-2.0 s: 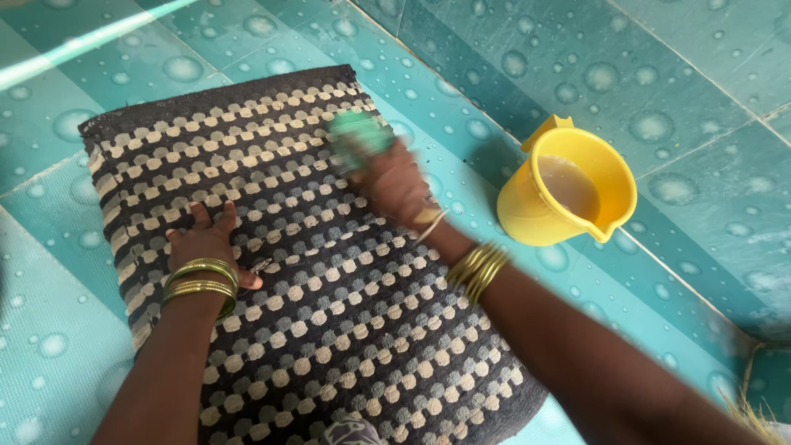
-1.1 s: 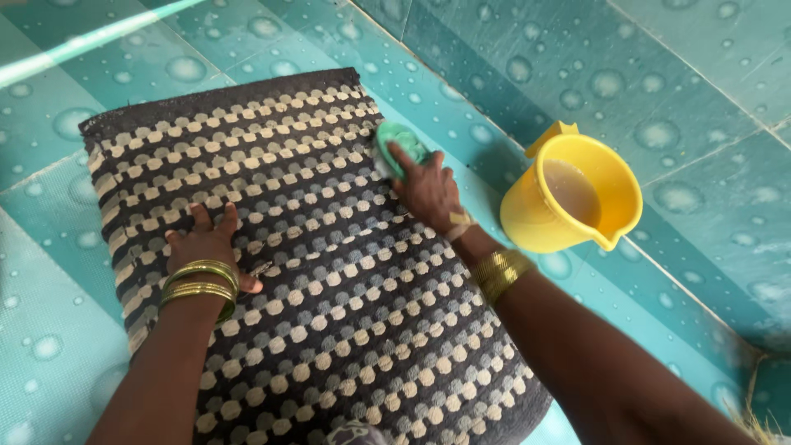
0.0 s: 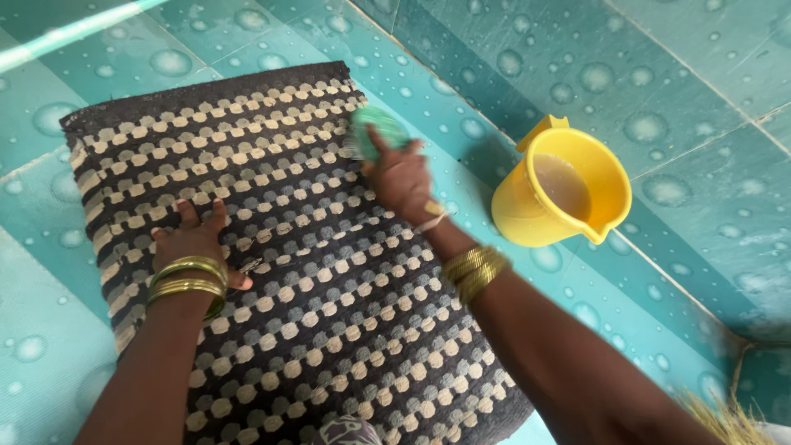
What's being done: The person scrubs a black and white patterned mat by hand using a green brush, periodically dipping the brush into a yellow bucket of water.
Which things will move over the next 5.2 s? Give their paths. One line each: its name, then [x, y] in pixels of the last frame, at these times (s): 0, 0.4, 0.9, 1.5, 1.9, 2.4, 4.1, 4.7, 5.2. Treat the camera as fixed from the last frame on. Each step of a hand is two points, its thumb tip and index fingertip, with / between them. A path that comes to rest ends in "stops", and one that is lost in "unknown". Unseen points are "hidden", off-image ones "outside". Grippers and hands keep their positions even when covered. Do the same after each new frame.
green scrub brush: [378, 133] [392, 159] [395, 156] [363, 159] [397, 145] [382, 143] [642, 160] [557, 203] [578, 197]
left hand: [250, 288]/[219, 198] [253, 290]/[221, 201] [250, 290]/[218, 200] [247, 292]/[216, 202] [248, 289]/[218, 199] [247, 287]/[215, 199] [454, 221]/[468, 162] [546, 216]/[553, 207] [540, 204]/[566, 185]
right hand: [363, 169]/[361, 129] [385, 196]/[380, 155] [390, 192]/[383, 153] [352, 195]/[348, 147] [383, 175]/[381, 133] [372, 177]/[372, 133] [636, 153]/[638, 137] [550, 212]/[546, 192] [565, 212]/[561, 185]

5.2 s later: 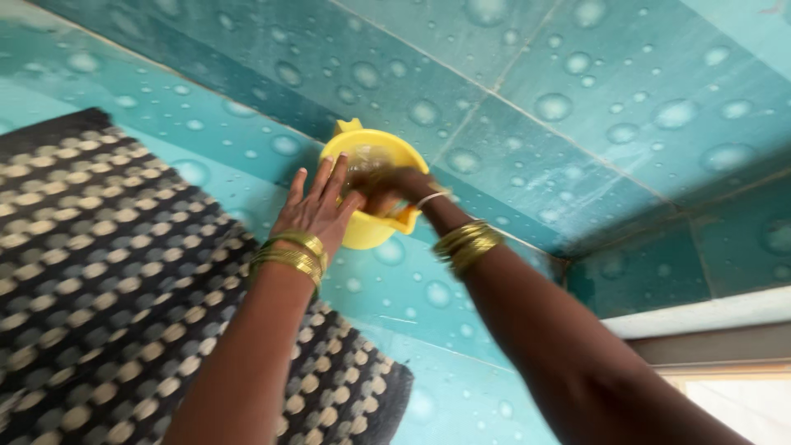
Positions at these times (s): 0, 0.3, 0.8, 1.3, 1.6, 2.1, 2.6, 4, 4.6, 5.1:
green scrub brush: [377, 195] [414, 168] [113, 215] [181, 232] [198, 229] outside [72, 226] outside [26, 273] outside
black and white patterned mat: [117, 309] [117, 309] [117, 309] [110, 360] [130, 351] [148, 353] stops
left hand: [333, 219]/[353, 192] [146, 286]/[158, 229] outside outside outside outside outside outside outside outside
right hand: [366, 215]/[362, 187] [390, 182]/[387, 149] [108, 234]/[150, 190] [164, 243]/[203, 218] [185, 248]/[222, 216] [11, 346]/[19, 296] [70, 275]/[38, 241] outside [61, 305]/[64, 285] outside

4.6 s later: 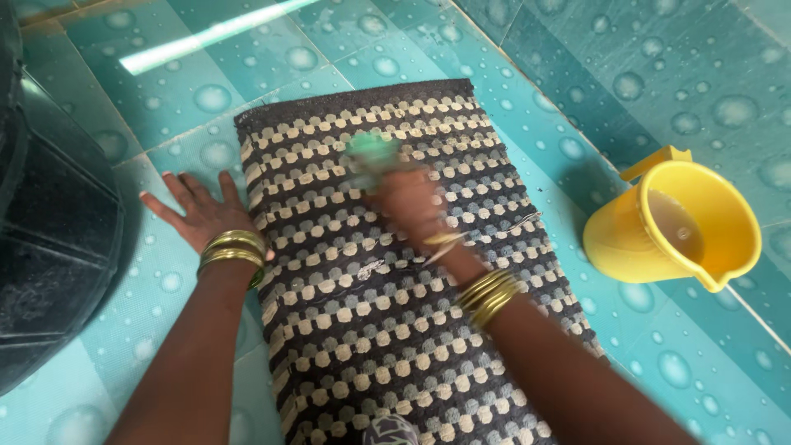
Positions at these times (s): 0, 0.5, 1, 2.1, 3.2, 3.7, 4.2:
green scrub brush: [373, 159] [296, 197] [498, 161] [573, 219] [428, 178] [448, 178] [424, 195]
black and white patterned mat: [410, 260] [410, 260] [421, 257] [435, 309] [469, 249] stops
left hand: [262, 260]/[222, 174] [270, 259]/[208, 169] [279, 252]/[243, 242] [285, 305]/[251, 296] [303, 291]/[264, 209] [315, 287]/[267, 211] [310, 285]/[268, 210]
right hand: [379, 192]/[385, 179] [315, 218]/[324, 208] [482, 172]/[502, 140] [555, 209]/[561, 182] [418, 220]/[400, 176] [434, 216]/[423, 174] [414, 238]/[409, 195]

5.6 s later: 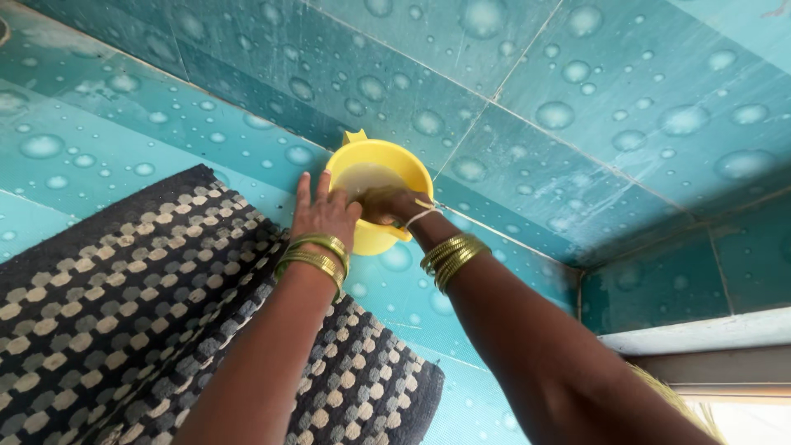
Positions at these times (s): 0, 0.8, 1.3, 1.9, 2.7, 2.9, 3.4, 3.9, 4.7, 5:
green scrub brush: hidden [393, 214] [389, 215] [384, 216] [380, 220] [395, 218] [393, 170] [86, 315] outside [156, 235]
left hand: [343, 225]/[348, 210] [349, 222]/[350, 206] [355, 214]/[347, 213] [348, 226]/[344, 216] [352, 217]/[346, 207] [352, 221]/[353, 201] [128, 309]/[96, 253] outside outside outside
right hand: [352, 240]/[359, 220] [361, 214]/[364, 202] [360, 228]/[346, 212] [361, 232]/[358, 202] [367, 219]/[365, 206] [373, 221]/[369, 201] [377, 164]/[376, 149] [66, 312]/[94, 278] outside [162, 273]/[131, 239]

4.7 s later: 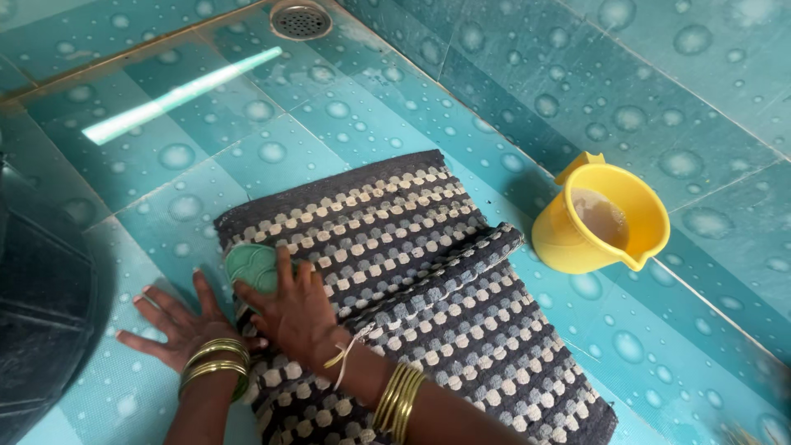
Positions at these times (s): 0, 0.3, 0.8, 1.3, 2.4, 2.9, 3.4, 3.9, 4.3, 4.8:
green scrub brush: [256, 271] [409, 190] [423, 195] [379, 213] [399, 208] [348, 224] [272, 271] [281, 264] [368, 207] [434, 189]
left hand: [254, 347]/[193, 274] [258, 354]/[220, 266] [255, 353]/[221, 272] [251, 356]/[215, 271] [251, 359]/[224, 276] [250, 361]/[222, 271] [252, 348]/[232, 266] [237, 341]/[232, 266] [253, 344]/[231, 264] [249, 333]/[228, 262]
right hand: [278, 296]/[271, 267] [400, 222]/[391, 187] [420, 218]/[408, 187] [393, 242]/[364, 209] [395, 244]/[387, 202] [346, 264]/[334, 223] [284, 318]/[253, 275] [298, 295]/[279, 249] [369, 236]/[376, 199] [438, 238]/[414, 202]

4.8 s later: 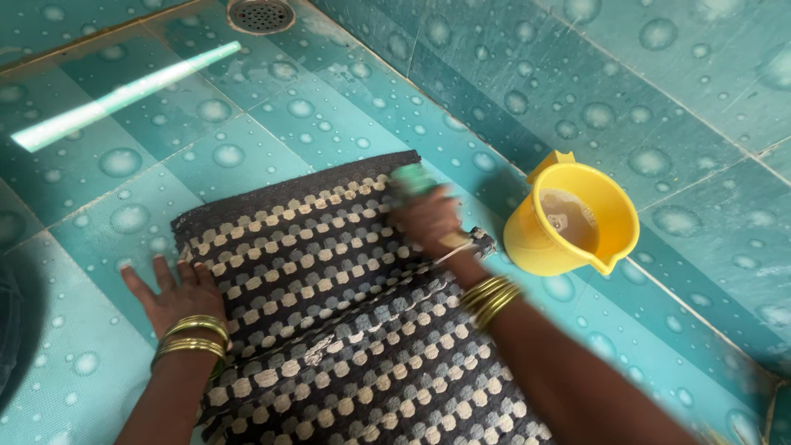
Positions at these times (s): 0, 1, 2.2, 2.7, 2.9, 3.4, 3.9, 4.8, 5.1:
green scrub brush: [413, 185] [416, 194] [365, 207] [405, 192] [402, 194] [422, 203] [606, 242] [584, 254] [586, 248]
left hand: [221, 338]/[198, 264] [223, 343]/[202, 264] [229, 343]/[204, 264] [241, 323]/[202, 266] [224, 294]/[202, 278] [232, 292]/[209, 259] [544, 247]/[563, 225] [545, 257]/[553, 228] [543, 259]/[551, 227]
right hand: [417, 235]/[393, 199] [403, 224]/[399, 180] [367, 244]/[372, 205] [389, 220]/[389, 180] [386, 224]/[387, 183] [415, 230]/[417, 184] [587, 242]/[599, 224] [565, 246]/[556, 220] [571, 247]/[558, 220]

